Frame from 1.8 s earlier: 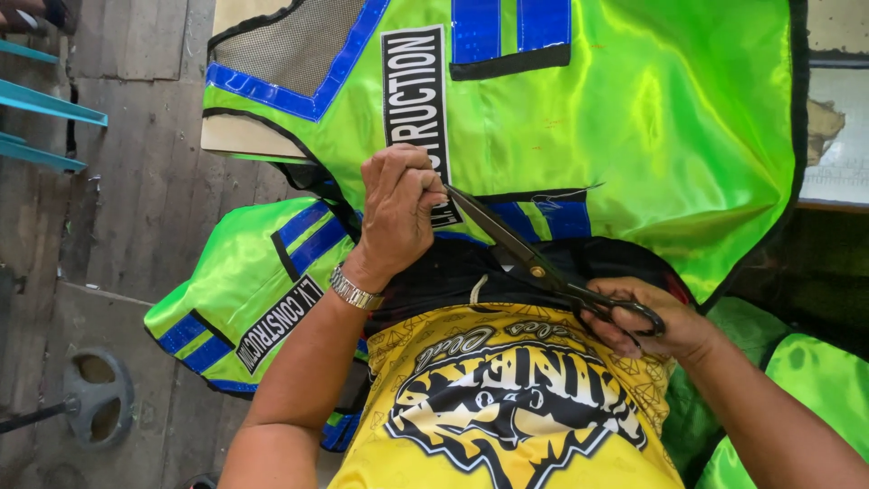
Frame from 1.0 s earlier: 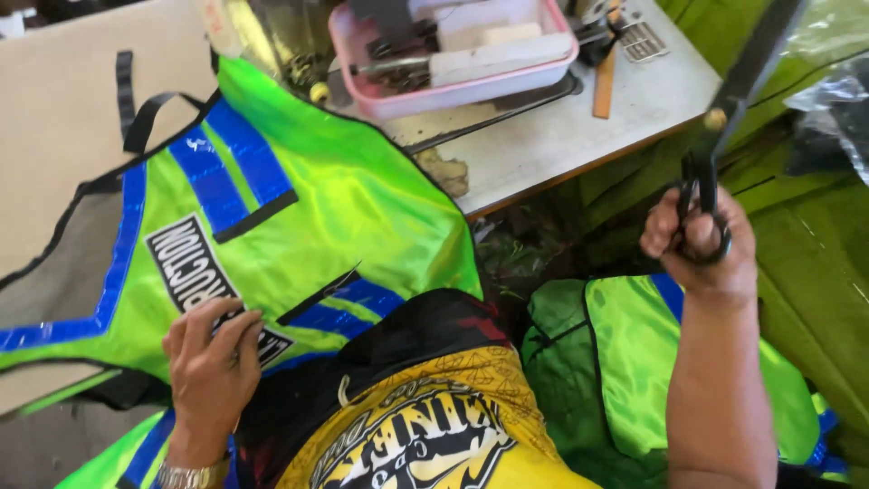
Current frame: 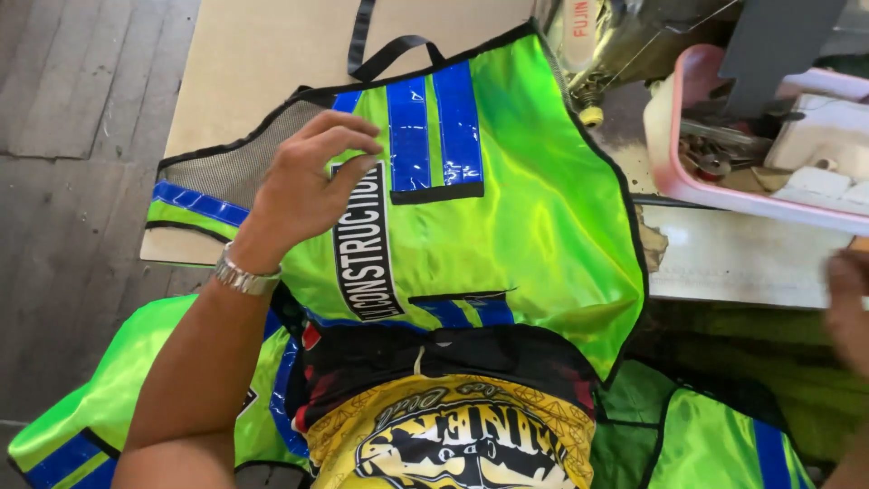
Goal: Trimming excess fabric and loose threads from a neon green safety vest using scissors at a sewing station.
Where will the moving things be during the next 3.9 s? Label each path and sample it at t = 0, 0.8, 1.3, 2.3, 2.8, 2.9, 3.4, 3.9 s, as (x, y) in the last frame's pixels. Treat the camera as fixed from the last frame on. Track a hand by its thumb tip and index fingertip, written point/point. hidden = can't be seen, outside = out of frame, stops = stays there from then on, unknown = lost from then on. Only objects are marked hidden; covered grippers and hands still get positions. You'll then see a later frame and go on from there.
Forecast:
neon green safety vest: (414, 238) (356, 232) (362, 242) (348, 228) (230, 254) (252, 252) (289, 218) (314, 228)
left hand: (372, 159)/(381, 150) (458, 164)/(469, 129) (465, 147)/(489, 113) (267, 32)/outside (181, 103)/(160, 95) (172, 125)/(157, 119) (270, 125)/(292, 120) (173, 54)/(168, 71)
right hand: (805, 260)/(796, 255) (502, 203)/(499, 144) (512, 173)/(496, 143) (499, 178)/(481, 143) (339, 358)/(258, 365) (275, 389)/(213, 387) (357, 310)/(285, 295) (454, 229)/(409, 188)

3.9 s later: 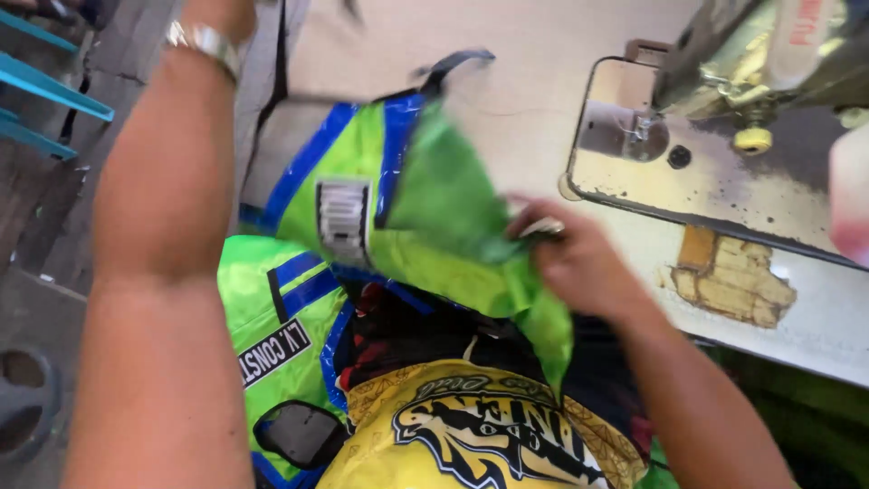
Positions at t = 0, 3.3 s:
neon green safety vest: (401, 211) (627, 228)
left hand: (307, 19)/(299, 35) (608, 197)/(634, 147)
right hand: (551, 248)/(512, 195) (685, 181)/(692, 148)

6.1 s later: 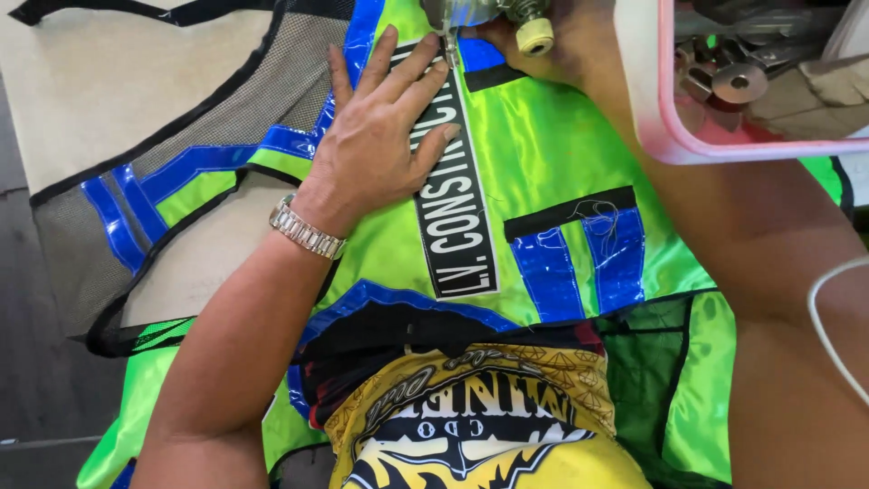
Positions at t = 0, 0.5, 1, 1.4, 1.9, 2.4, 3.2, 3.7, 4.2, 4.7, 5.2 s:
neon green safety vest: (496, 163) (489, 168) (480, 147) (494, 159) (486, 164) (464, 161) (492, 156) (481, 167) (479, 148) (473, 126) (463, 86)
left hand: (453, 126)/(448, 61) (448, 123)/(448, 66) (445, 120)/(444, 65) (446, 120)/(445, 66) (448, 133)/(446, 70) (52, 277)/(50, 243) (31, 476)/(11, 457) (382, 139)/(395, 106) (446, 192)/(437, 98) (435, 162)/(429, 66) (424, 112)/(425, 20)

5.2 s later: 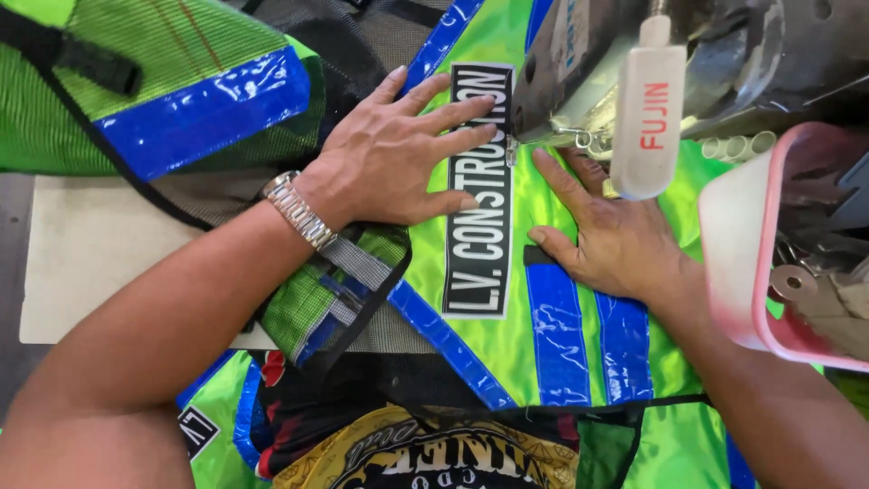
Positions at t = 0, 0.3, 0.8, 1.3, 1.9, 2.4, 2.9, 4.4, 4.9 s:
neon green safety vest: (516, 190) (513, 172) (513, 177) (506, 129) (492, 82) (489, 135) (499, 152) (473, 80) (472, 66)
left hand: (478, 207)/(497, 127) (477, 190)/(496, 112) (473, 302)/(499, 224) (475, 263)/(499, 188) (481, 221)/(503, 150) (469, 201)/(500, 219) (483, 303)/(453, 309) (494, 225)/(507, 166) (494, 216)/(508, 160)
right hand: (534, 231)/(538, 150) (537, 215)/(546, 146) (508, 300)/(529, 213) (512, 264)/(531, 175) (529, 211)/(541, 141) (582, 277)/(587, 200) (562, 291)/(545, 258) (539, 265)/(534, 225) (542, 256)/(536, 216)

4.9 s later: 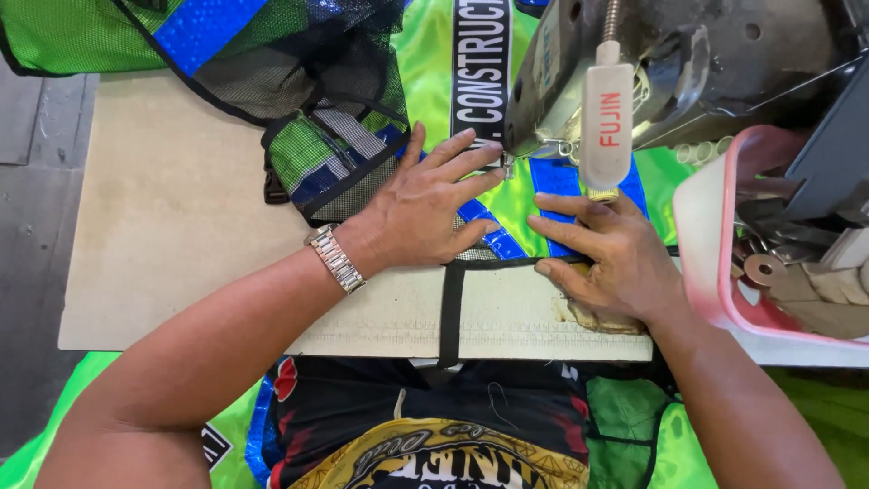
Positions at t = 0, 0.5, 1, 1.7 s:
neon green safety vest: (468, 88) (470, 82) (474, 106) (384, 170)
left hand: (493, 224)/(505, 172) (493, 221)/(505, 169) (450, 115)/(483, 60) (428, 262)/(389, 222)
right hand: (540, 260)/(532, 223) (535, 259)/(527, 218) (449, 292)/(444, 237) (572, 224)/(552, 236)

